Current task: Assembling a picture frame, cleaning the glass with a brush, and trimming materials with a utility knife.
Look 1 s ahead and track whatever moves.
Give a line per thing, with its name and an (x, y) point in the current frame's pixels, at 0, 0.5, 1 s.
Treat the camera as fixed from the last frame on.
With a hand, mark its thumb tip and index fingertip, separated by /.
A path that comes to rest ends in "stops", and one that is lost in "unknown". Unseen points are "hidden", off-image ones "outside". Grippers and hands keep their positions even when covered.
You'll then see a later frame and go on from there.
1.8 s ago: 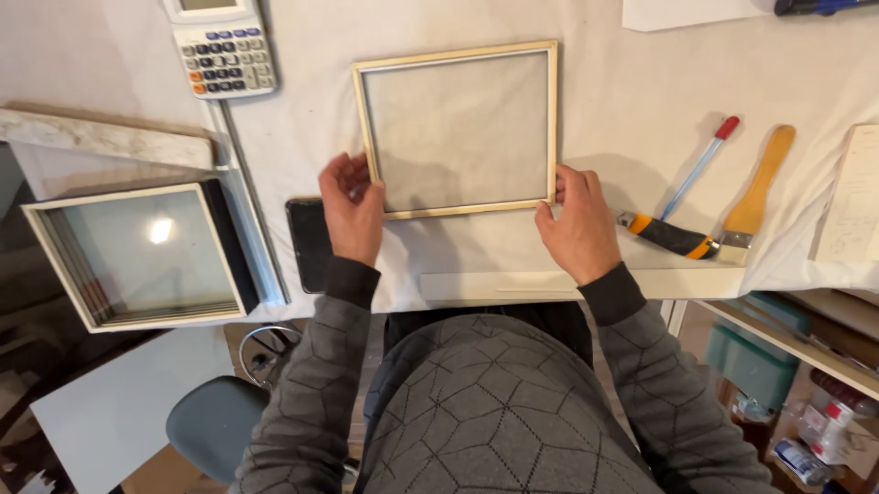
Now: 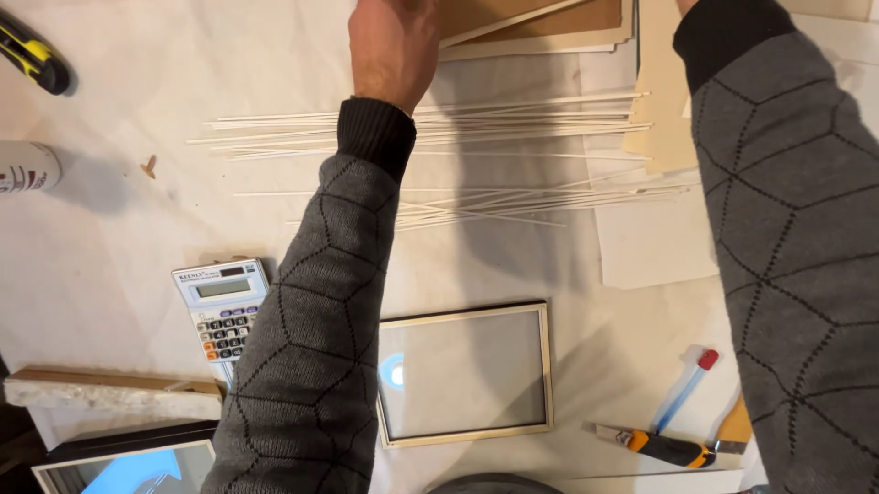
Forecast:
brown backing board: (492, 14) (475, 21) (550, 90)
left hand: (425, 2)/(417, 10) outside/(392, 11) (399, 66)/(408, 36)

